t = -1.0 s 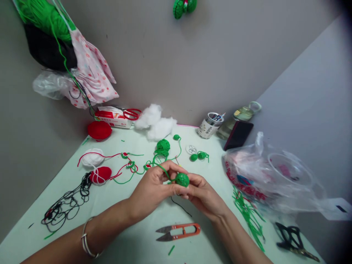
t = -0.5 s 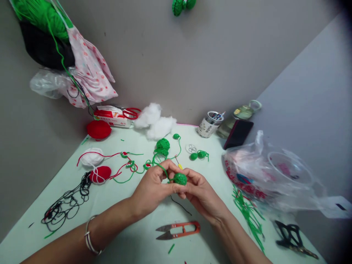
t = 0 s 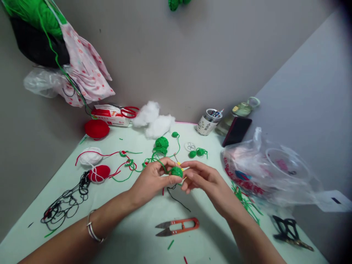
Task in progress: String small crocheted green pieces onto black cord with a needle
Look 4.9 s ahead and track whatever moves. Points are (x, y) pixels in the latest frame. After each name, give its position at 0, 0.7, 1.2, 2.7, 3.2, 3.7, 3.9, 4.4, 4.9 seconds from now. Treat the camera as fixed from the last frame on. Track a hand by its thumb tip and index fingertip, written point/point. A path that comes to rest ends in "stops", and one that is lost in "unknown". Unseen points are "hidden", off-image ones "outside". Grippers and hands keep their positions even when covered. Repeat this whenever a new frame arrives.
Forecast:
green crocheted ball with yarn tail: (177, 173) (186, 188) (185, 185) (173, 162) (175, 163) (176, 166) stops
metal sewing needle: (184, 180) (204, 172) (278, 145) (216, 212) (184, 170) (181, 174) (181, 175) hidden hidden
short length of black cord: (176, 199) (191, 193) (234, 170) (215, 204) (183, 174) (183, 183) (183, 182) hidden hidden
left hand: (183, 180)/(180, 172) (190, 193)/(192, 187) (186, 182)/(189, 177) (175, 163)/(172, 156) (178, 166)/(175, 157) (180, 169)/(175, 160) (180, 169)/(176, 162) stops
right hand: (187, 171)/(181, 167) (203, 160)/(203, 166) (269, 146)/(280, 150) outside (186, 177)/(184, 182) (184, 177)/(182, 184) (183, 177)/(182, 184) (182, 176)/(180, 181) (181, 177)/(178, 180)

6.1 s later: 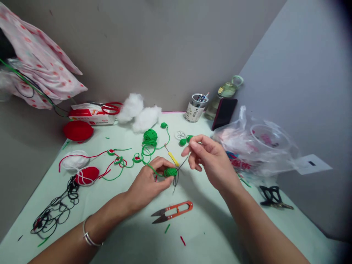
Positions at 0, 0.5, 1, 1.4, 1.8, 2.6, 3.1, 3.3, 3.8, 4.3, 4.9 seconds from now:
green crocheted ball with yarn tail: (171, 172) (170, 170) (169, 167) (171, 171) (172, 172) (176, 180) (168, 161) (165, 158) (164, 157) (164, 159) (165, 164)
metal sewing needle: (190, 153) (223, 131) (177, 152) hidden hidden (229, 120) (190, 150) (176, 161) (172, 163) (170, 164) hidden
short length of black cord: (180, 166) (195, 154) (178, 165) (179, 166) (180, 166) (200, 157) (191, 163) (177, 161) (174, 164) (170, 172) hidden
left hand: (172, 176)/(175, 172) (172, 173)/(173, 167) (171, 166)/(173, 161) (172, 170)/(176, 166) (174, 172)/(175, 168) (179, 185)/(183, 180) (167, 162)/(171, 154) (166, 159)/(168, 151) (164, 159)/(165, 151) (165, 159)/(164, 155) (171, 168)/(170, 161)
right hand: (187, 144)/(187, 151) (218, 132)/(215, 130) (181, 163)/(173, 162) (179, 168)/(180, 175) (189, 158)/(176, 151) (227, 129)/(220, 128) (206, 152)/(204, 155) (187, 161)/(181, 165) (182, 166)/(176, 172) (174, 164)/(172, 171) (173, 166)/(170, 171)

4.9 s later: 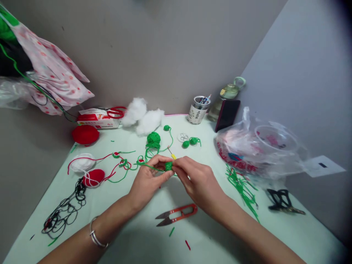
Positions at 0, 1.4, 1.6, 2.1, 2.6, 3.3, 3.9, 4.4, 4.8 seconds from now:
green crocheted ball with yarn tail: (169, 166) (171, 166) (171, 167) (171, 169) (170, 172) (171, 176) (176, 175) (179, 179) (181, 172)
short length of black cord: hidden (181, 172) (182, 172) (182, 174) (179, 176) (176, 182) (182, 176) (185, 175) (188, 170)
left hand: (174, 171)/(174, 163) (174, 172)/(175, 161) (175, 172)/(176, 161) (175, 175)/(174, 163) (177, 179)/(170, 166) (179, 185)/(169, 172) (173, 172)/(175, 169) (159, 154)/(154, 161) (174, 173)/(176, 166)
right hand: (176, 168)/(173, 173) (191, 166)/(187, 170) (191, 166)/(188, 172) (190, 169)/(188, 176) (183, 169)/(181, 175) (178, 172)/(179, 177) (183, 166)/(182, 169) (184, 168)/(182, 171) (187, 163)/(183, 165)

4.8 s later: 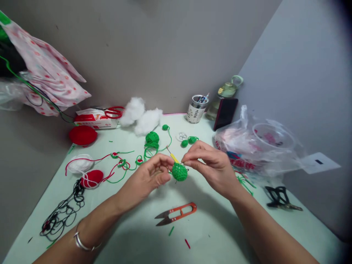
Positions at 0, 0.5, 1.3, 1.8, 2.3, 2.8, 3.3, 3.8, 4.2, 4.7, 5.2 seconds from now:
green crocheted ball with yarn tail: (179, 172) (175, 175) (176, 179) (167, 169) (166, 163) (169, 166) (164, 159) (159, 156) stops
metal sewing needle: hidden hidden hidden hidden hidden hidden (197, 190) (174, 207) (164, 199) (148, 235) (164, 173)
short length of black cord: (186, 169) (183, 173) (184, 177) (178, 177) (171, 178) (171, 194) (181, 179) (170, 178) (169, 174) (163, 180) (166, 166)
left hand: (172, 173)/(174, 165) (174, 176)/(176, 169) (178, 182)/(178, 174) (177, 177)/(171, 169) (170, 167)/(165, 159) (170, 171)/(168, 164) (166, 162)/(163, 153) (159, 153)/(160, 148) (161, 157)/(161, 146) (164, 161)/(160, 152) (162, 157)/(160, 152)
right hand: (185, 162)/(181, 164) (187, 165)/(178, 167) (181, 170)/(176, 173) (178, 176)/(170, 176) (181, 189)/(175, 197) (161, 260)/outside (200, 197)/(195, 204) (175, 205)/(173, 213) (169, 203)/(167, 210) (160, 235)/(154, 239) (167, 177)/(166, 180)

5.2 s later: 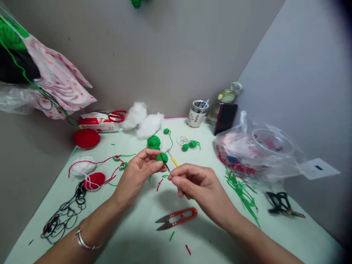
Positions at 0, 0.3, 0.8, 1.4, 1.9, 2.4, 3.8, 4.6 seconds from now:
green crocheted ball with yarn tail: (162, 158) (161, 157) (163, 160) (163, 161) (164, 163) (165, 164) (169, 168) (176, 179)
metal sewing needle: (166, 176) (156, 219) (170, 169) (170, 169) (170, 169) (169, 169) hidden (184, 158)
short length of black cord: (168, 169) (167, 177) (172, 175) (172, 177) (173, 177) (173, 189) (171, 188) (181, 186)
left hand: (164, 161)/(162, 155) (162, 161)/(159, 155) (165, 163)/(162, 156) (167, 165)/(162, 157) (167, 166)/(161, 160) (168, 167)/(162, 163) (171, 169)/(167, 165) (179, 184)/(179, 177)
right hand: (169, 180)/(168, 183) (161, 222)/(159, 231) (172, 174)/(171, 180) (173, 173)/(172, 181) (171, 172)/(171, 179) (170, 172)/(169, 177) (172, 170)/(173, 163) (184, 157)/(186, 165)

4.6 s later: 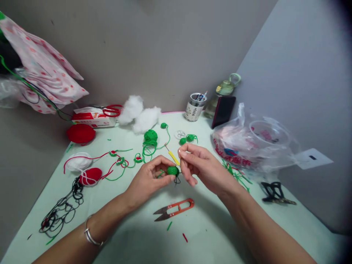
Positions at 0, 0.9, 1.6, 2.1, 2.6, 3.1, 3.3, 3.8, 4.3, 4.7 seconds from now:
green crocheted ball with yarn tail: (173, 172) (166, 159) (171, 170) (173, 169) (165, 160) stops
metal sewing needle: (180, 150) (176, 161) (200, 139) (215, 136) (176, 165) (175, 166) (174, 165) hidden hidden hidden
short length of black cord: (178, 178) (177, 161) (191, 167) (197, 166) (177, 175) (177, 178) (175, 177) (171, 177) stops
left hand: (176, 176)/(175, 169) (168, 164)/(167, 153) (169, 175)/(176, 166) (173, 175)/(175, 164) (167, 166)/(165, 154) (169, 167)/(167, 156) (168, 166)/(165, 156) (169, 165)/(164, 157) (166, 164)/(160, 155) (169, 166)/(162, 158)
right hand: (181, 149)/(182, 157) (185, 164)/(179, 167) (203, 145)/(202, 150) (215, 139)/(214, 146) (182, 167)/(181, 175) (180, 168)/(180, 176) (177, 167)/(179, 175) (174, 165)/(175, 174) (173, 165)/(170, 173) (172, 165)/(173, 173)

